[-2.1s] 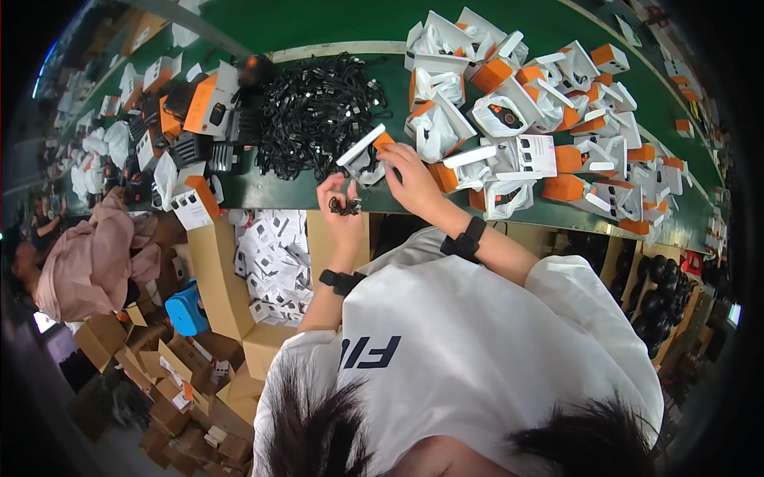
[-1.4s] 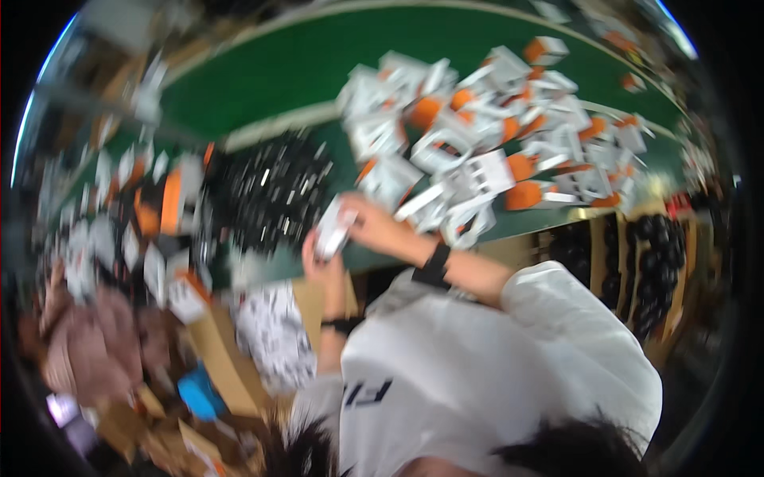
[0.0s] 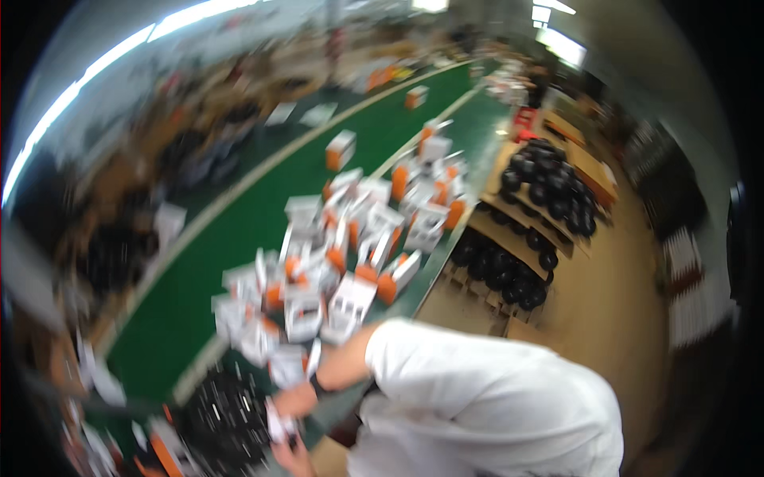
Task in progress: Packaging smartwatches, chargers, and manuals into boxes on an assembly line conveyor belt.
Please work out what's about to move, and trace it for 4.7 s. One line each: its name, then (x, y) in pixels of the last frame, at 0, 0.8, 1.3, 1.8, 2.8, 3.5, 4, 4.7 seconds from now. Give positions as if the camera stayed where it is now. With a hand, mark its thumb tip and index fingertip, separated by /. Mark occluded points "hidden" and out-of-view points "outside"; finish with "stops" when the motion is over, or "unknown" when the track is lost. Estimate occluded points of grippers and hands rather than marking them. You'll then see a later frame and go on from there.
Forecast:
white and orange smartwatch box: (281, 421) (286, 417) (220, 236) (253, 218) (367, 168) stops
coiled black charging cable: hidden hidden (277, 460) (302, 421) (379, 347) (364, 338) (356, 336) (356, 337)
left hand: (295, 434)/(284, 430) (307, 440)/(292, 423) (275, 447)/(277, 451) (301, 419)/(301, 414) (372, 355)/(375, 361) (367, 365)/(362, 365) (355, 359)/(347, 364) (360, 356)/(357, 350)
right hand: (291, 419)/(291, 415) (299, 407)/(284, 409) (231, 233)/(212, 215) (245, 211)/(233, 199) (388, 348)/(385, 348) (371, 337)/(363, 331) (358, 338)/(351, 334) (362, 338)/(358, 335)

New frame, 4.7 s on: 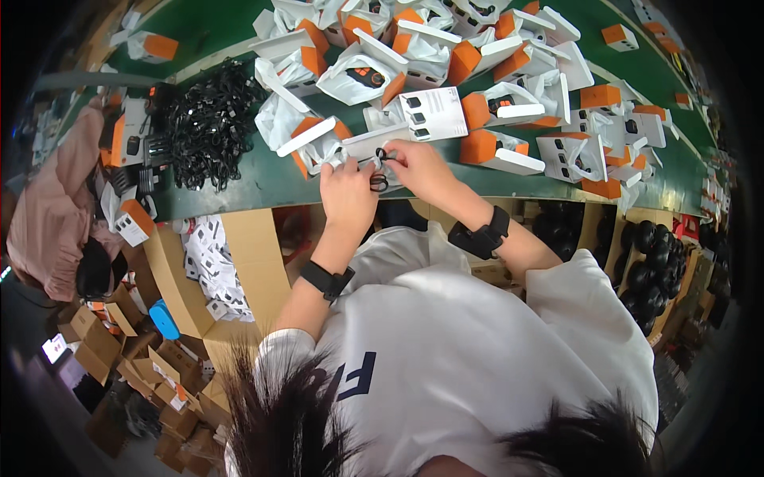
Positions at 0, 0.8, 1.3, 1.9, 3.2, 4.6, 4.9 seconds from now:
white and orange smartwatch box: (376, 159) (380, 153) (384, 152) (387, 163) (387, 167) outside outside
coiled black charging cable: (378, 182) (385, 178) (388, 182) hidden (364, 199) (298, 20) (224, 42)
left hand: (369, 177)/(373, 169) (372, 177)/(381, 163) (383, 181)/(390, 156) (375, 182)/(364, 165) (377, 192)/(376, 168) (292, 19)/(282, 21) (227, 37)/(229, 40)
right hand: (390, 163)/(391, 156) (402, 168)/(392, 151) (410, 184)/(408, 155) (412, 183)/(410, 157) (415, 189)/(407, 173) outside outside

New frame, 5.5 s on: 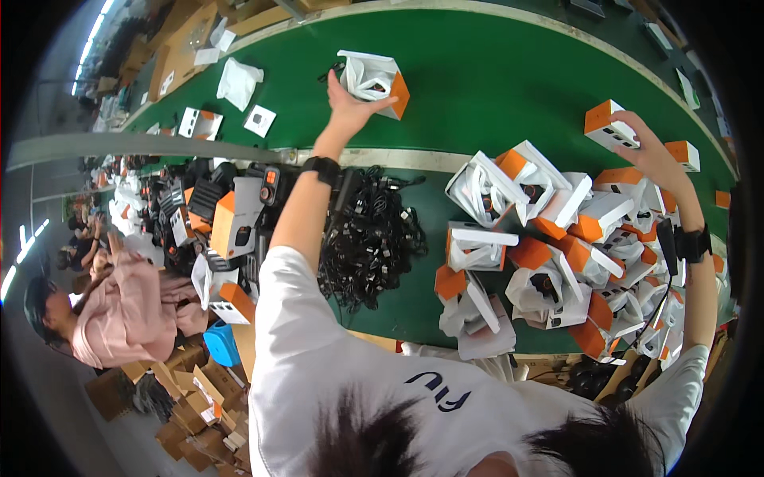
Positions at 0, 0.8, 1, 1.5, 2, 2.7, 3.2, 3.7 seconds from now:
white and orange smartwatch box: (611, 126) (634, 136) stops
white and orange smartwatch box: (375, 83) (393, 315) (403, 320) (407, 311) stops
coiled black charging cable: (331, 74) (352, 68) (357, 67) (357, 67) (381, 96) (309, 108) hidden hidden
small white manual: (259, 120) (259, 120) (259, 120) (259, 120) (259, 120) (312, 107) hidden hidden
white plastic bag: (239, 82) (239, 82) (239, 82) (239, 82) (239, 82) (239, 82) (263, 57) (203, 102)
left hand: (390, 103)/(333, 70) (418, 315)/(360, 300) (433, 321)/(378, 309) (337, 113)/(324, 95) (380, 102)/(374, 97) (325, 110)/(302, 110) (323, 68)/(296, 65) (234, 88)/(217, 111)
right hand: (621, 149)/(614, 122) (596, 374)/(590, 341) (587, 377)/(581, 344) (614, 337)/(612, 300) (611, 324)/(611, 285) (603, 320)/(601, 285) (600, 308)/(597, 280) (617, 299)/(616, 275)

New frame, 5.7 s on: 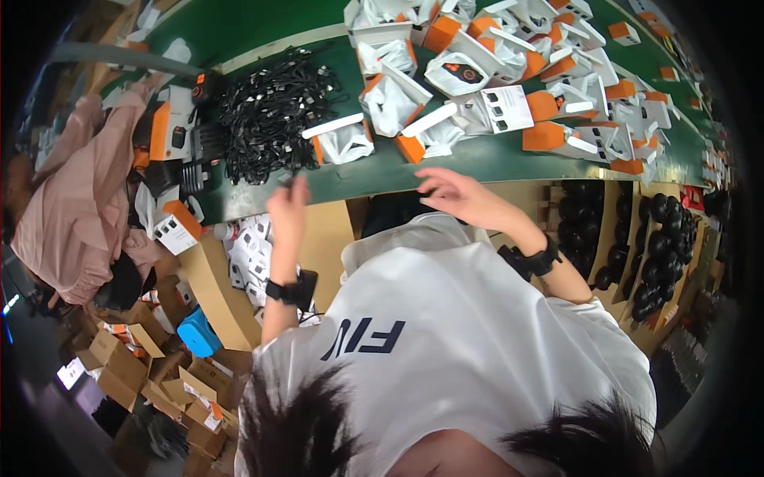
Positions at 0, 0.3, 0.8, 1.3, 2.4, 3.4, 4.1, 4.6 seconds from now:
white and orange smartwatch box: (430, 134) (430, 134) (415, 124) (414, 122) (416, 127) (429, 126) stops
coiled black charging cable: (288, 181) (443, 155) (449, 140) (437, 118) (440, 135) hidden hidden hidden
left hand: (303, 182)/(301, 191) (442, 184)/(432, 161) (426, 146)/(427, 132) (424, 147)/(426, 138) (424, 149)/(421, 135) (426, 152)/(421, 142) (428, 162)/(425, 153) (431, 162)/(430, 155)
right hand: (428, 204)/(420, 184) (438, 164)/(431, 159) (448, 143)/(448, 142) (442, 113)/(441, 116) (431, 136)/(435, 131) (447, 141)/(447, 129) (447, 150)/(440, 139) (449, 148)/(445, 142)

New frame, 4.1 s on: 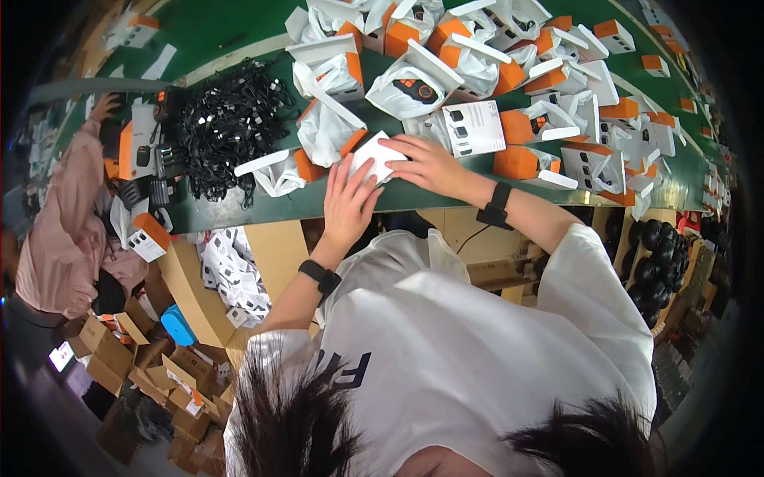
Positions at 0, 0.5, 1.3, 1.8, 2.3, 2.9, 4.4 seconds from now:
white and orange smartwatch box: (375, 159) (375, 156) (384, 158) (390, 161) (370, 161) (370, 163) outside
left hand: (377, 190)/(373, 181) (380, 191)/(377, 185) (391, 189)/(388, 183) (390, 192)/(391, 186) (374, 193)/(376, 187) (376, 194)/(373, 190) (315, 30)/(313, 10)
right hand: (400, 178)/(392, 166) (400, 178)/(395, 170) (412, 168)/(402, 150) (421, 172)/(407, 161) (405, 172)/(392, 161) (400, 183)/(395, 166) outside

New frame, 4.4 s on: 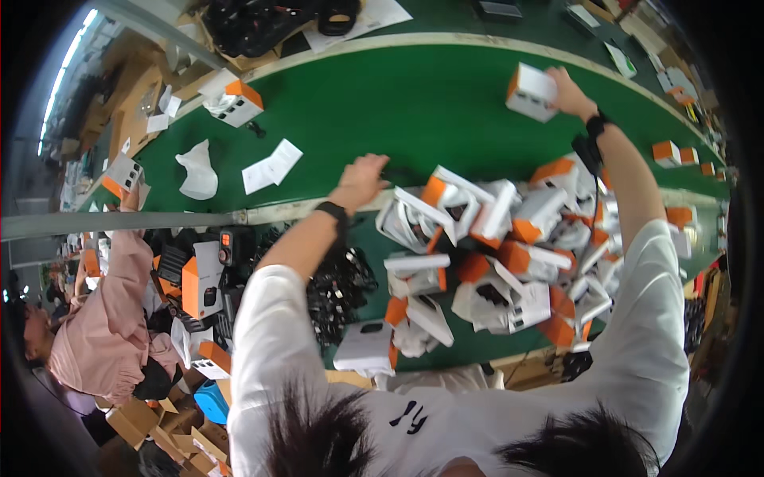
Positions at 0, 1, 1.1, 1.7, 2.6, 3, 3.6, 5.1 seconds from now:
white and orange smartwatch box: (532, 92) (544, 114) (542, 114) (555, 119) (505, 74) stops
white and orange smartwatch box: (234, 100) (234, 100) (234, 100) (234, 100) (234, 100) (302, 81) (313, 87) (347, 120)
coiled black charging cable: hidden (267, 168) (258, 173) (228, 303) (256, 141) (281, 73) (272, 76) (336, 112)
white paper leaflet: (272, 166) (284, 178) (279, 184) hidden hidden hidden hidden hidden
left hand: (383, 184)/(381, 159) (287, 173)/(267, 179) (283, 175)/(263, 183) (235, 312)/(237, 324) (225, 106)/(225, 95) (284, 82)/(281, 78) (280, 86)/(274, 82) (337, 132)/(327, 122)
right hand: (549, 109)/(542, 72) (561, 131)/(555, 105) (561, 130)/(554, 104) (568, 130)/(559, 107) (490, 173)/(473, 153) (339, 111)/(322, 96) (296, 83)/(284, 76) (353, 107)/(353, 106)

